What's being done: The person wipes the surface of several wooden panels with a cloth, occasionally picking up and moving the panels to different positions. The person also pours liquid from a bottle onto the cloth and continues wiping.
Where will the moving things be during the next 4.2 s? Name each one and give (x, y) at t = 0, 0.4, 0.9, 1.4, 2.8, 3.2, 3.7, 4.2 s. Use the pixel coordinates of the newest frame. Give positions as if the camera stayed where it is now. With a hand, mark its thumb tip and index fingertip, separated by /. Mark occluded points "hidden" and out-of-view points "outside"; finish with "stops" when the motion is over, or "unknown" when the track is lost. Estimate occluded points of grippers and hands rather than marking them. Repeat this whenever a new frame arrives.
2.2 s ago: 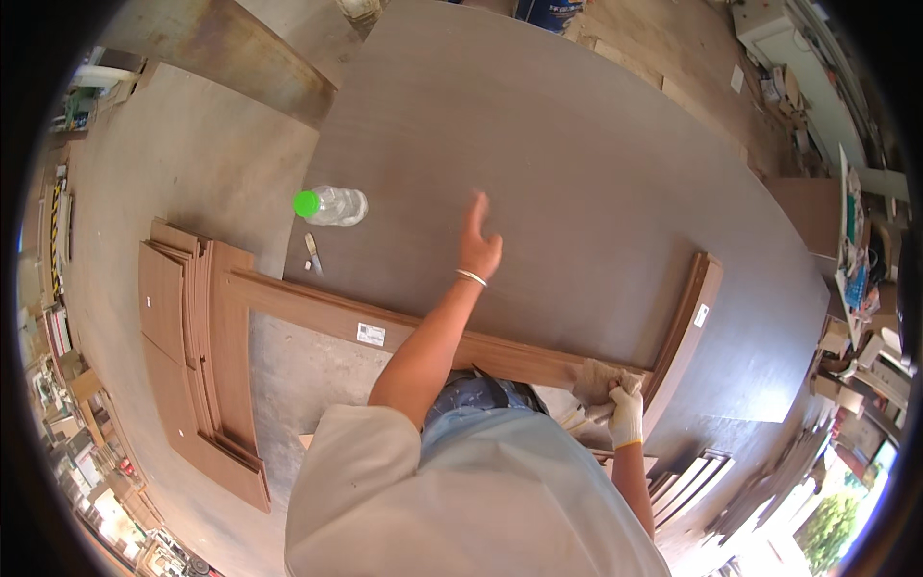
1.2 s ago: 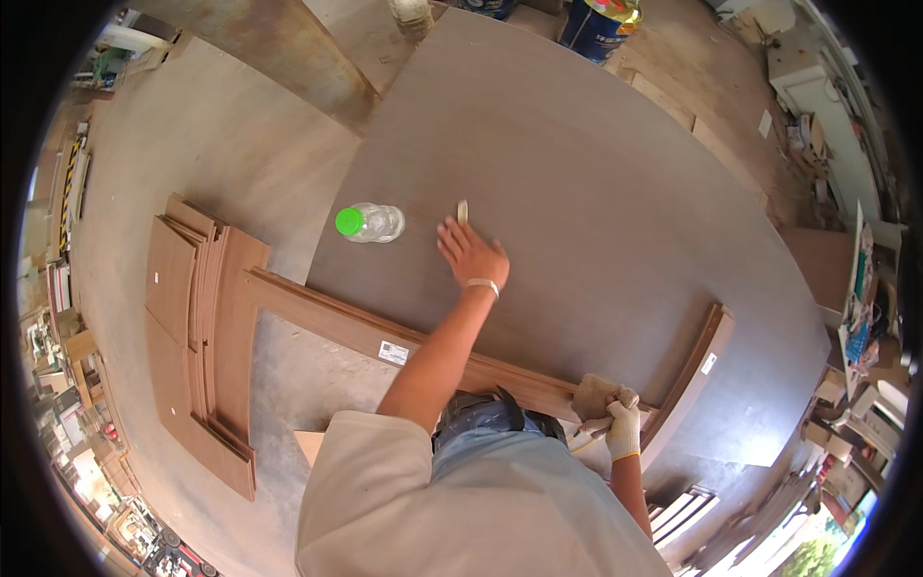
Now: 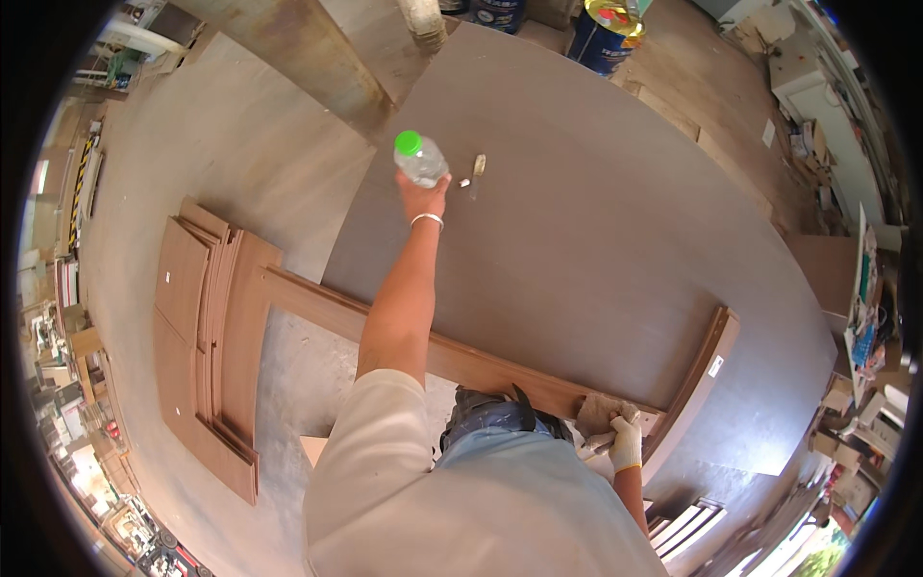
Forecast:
beige cloth: (600, 417) (592, 440) (586, 441) (555, 472) (564, 467) (577, 453) (573, 452) (625, 426)
long wooden plank with white label: (454, 364) (461, 368) (478, 314) (511, 312) (510, 329) (502, 330) (513, 324) (526, 335)
long plain wooden plank: hidden hidden (487, 360) (487, 360) (487, 360) (489, 358) (505, 353) (516, 362)
left hand: (446, 176)/(403, 162) (486, 383)/(515, 364) (481, 328)/(507, 306) (505, 343)/(528, 317) (539, 343)/(557, 312) (502, 371)/(525, 342) (513, 345)/(528, 294) (501, 346)/(506, 298)
right hand: (612, 418)/(616, 404) (603, 443)/(604, 433) (599, 444)/(601, 434) (559, 479)/(561, 473) (568, 477)/(569, 473) (584, 460)/(584, 451) (583, 450)/(581, 447) (641, 422)/(641, 418)

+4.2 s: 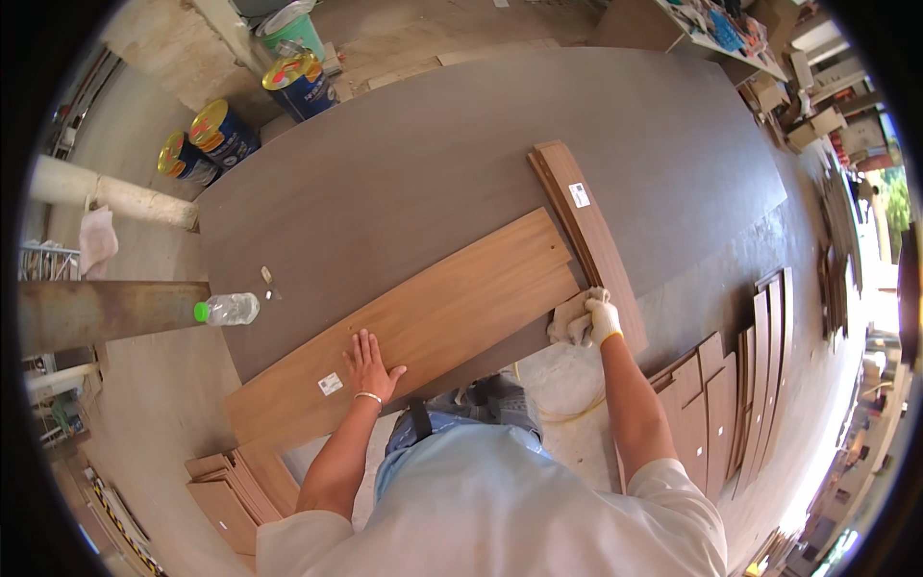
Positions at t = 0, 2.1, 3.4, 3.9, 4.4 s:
beige cloth: (574, 319) (500, 352) (447, 341) (384, 361) (384, 361)
long wooden plank with white label: (404, 343) (374, 366) (360, 368) (342, 380) (342, 380)
long plain wooden plank: (388, 316) (361, 338) (347, 341) (324, 360) (324, 360)
long plain wooden plank: (421, 368) (393, 391) (378, 394) (366, 401) (366, 401)
left hand: (401, 368)/(368, 334) (253, 438)/(241, 438) (252, 411)/(239, 416) (331, 431)/(311, 416) (276, 458)/(261, 451)
right hand: (583, 302)/(582, 298) (507, 349)/(501, 329) (469, 317)/(469, 302) (287, 290)/(280, 281) (290, 328)/(284, 323)

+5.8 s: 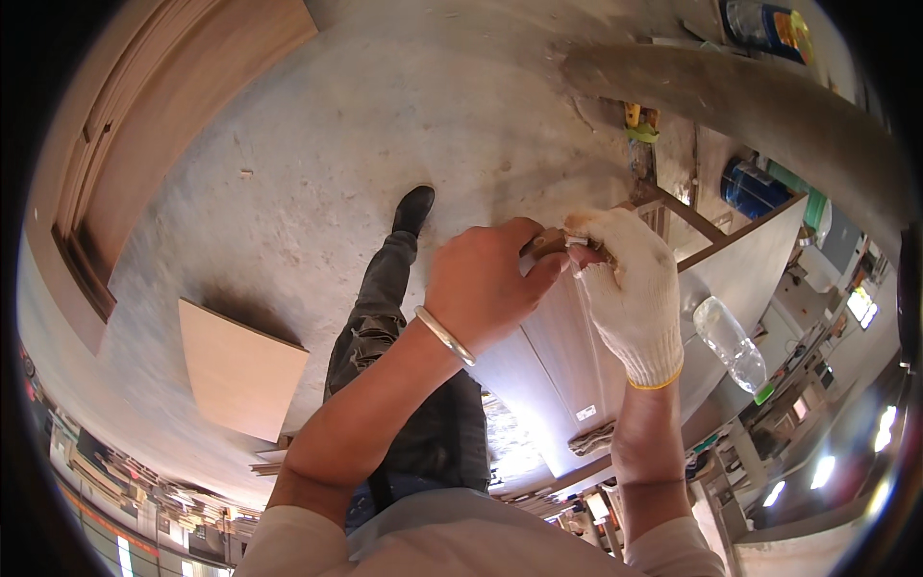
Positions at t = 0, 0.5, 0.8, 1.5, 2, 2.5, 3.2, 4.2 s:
left hand: (559, 260)/(535, 240) (554, 263)/(537, 249) (554, 265)/(538, 251) (553, 270)/(533, 254) (557, 270)/(535, 261) (555, 269)/(534, 258) (548, 266)/(531, 251) (493, 159)/(485, 169)
right hand: (591, 252)/(577, 224) (587, 256)/(575, 230) (584, 242)/(569, 213) (589, 245)/(584, 225) (590, 244)/(580, 234) (583, 244)/(570, 232) (575, 241)/(561, 232) (585, 417)/(590, 395)

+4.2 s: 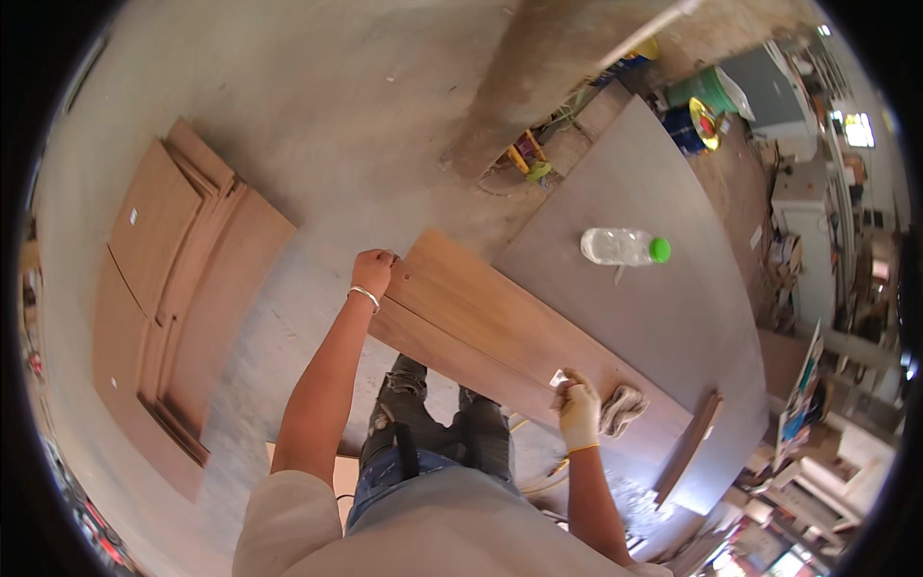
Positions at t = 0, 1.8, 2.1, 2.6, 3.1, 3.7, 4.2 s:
clear plastic bottle with green cap: (623, 247) (603, 227) (618, 249) (670, 393) (695, 416) (702, 406) (688, 373)
beige cloth: (622, 410) (659, 458) (650, 467) (643, 444) (654, 449) (655, 442) (664, 440)
left hand: (390, 250)/(395, 258) (570, 219)/(579, 174) (592, 243)/(603, 210) (639, 373)/(661, 370) (674, 389)/(695, 396) (691, 393)/(697, 403) (677, 363)/(688, 374)
right hand: (569, 388)/(565, 370) (667, 474)/(668, 447) (651, 483)/(652, 455) (626, 456)/(629, 446) (651, 471)/(654, 442) (658, 460)/(658, 431) (666, 466)/(669, 428)

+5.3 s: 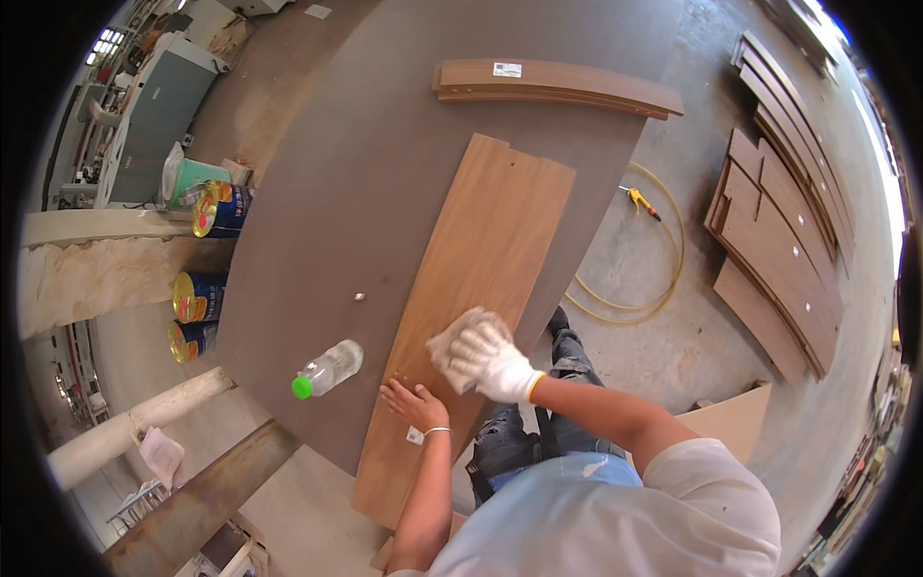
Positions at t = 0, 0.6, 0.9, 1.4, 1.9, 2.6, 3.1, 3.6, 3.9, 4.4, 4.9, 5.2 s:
beige cloth: (464, 348) (543, 165) (450, 176) (472, 125) (449, 236) (524, 210) (435, 282) (427, 217) (407, 307) (371, 454) (382, 510) (367, 509)
left hand: (415, 386)/(386, 380) (436, 349)/(402, 346) (436, 349)/(403, 346) (437, 348)/(403, 346) (436, 348)/(402, 345) (441, 348)/(405, 343) (446, 340)/(411, 338) (440, 360)/(410, 353) (428, 434)/(403, 432) (439, 415)/(421, 408) (442, 401)/(428, 390) (443, 399)/(429, 390)
right hand: (481, 377)/(458, 356) (523, 195)/(523, 161) (459, 206)/(445, 192) (455, 160)/(446, 140) (467, 246)/(444, 232) (529, 234)/(513, 207) (455, 283)/(432, 276) (449, 244)/(419, 231) (438, 333)/(406, 321) (399, 460)/(379, 462) (395, 510)/(382, 518) (382, 508)/(371, 515)

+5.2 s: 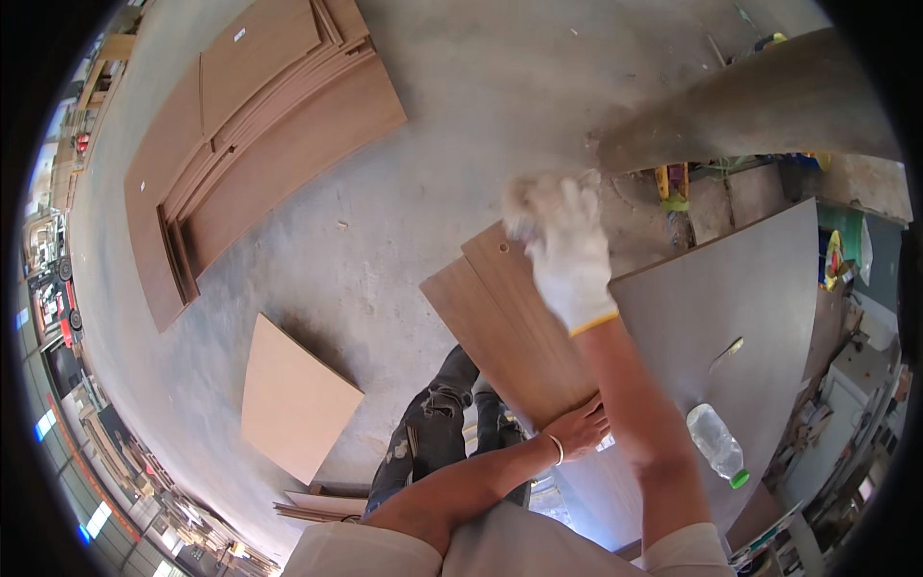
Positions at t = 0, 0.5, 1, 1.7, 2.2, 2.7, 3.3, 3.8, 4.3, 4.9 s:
beige cloth: (551, 209) (542, 257) (473, 247) (519, 240) (529, 259) (462, 284) (654, 460) (589, 445) (533, 378) (528, 392)
left hand: (593, 438)/(606, 418) (609, 436)/(633, 410) (613, 438)/(632, 412) (610, 440)/(634, 414) (615, 433)/(641, 406) (611, 428)/(636, 402) (554, 314)/(588, 289) (547, 282)/(580, 258) (552, 272)/(583, 243) (548, 269)/(580, 238)
right hand: (532, 240)/(534, 206) (517, 292)/(519, 252) (466, 310)/(451, 279) (502, 301)/(495, 262) (504, 319)/(502, 279) (452, 329)/(438, 301) (627, 457)/(649, 442) (568, 456)/(589, 440) (507, 400)/(527, 380) (508, 401)/(533, 384)

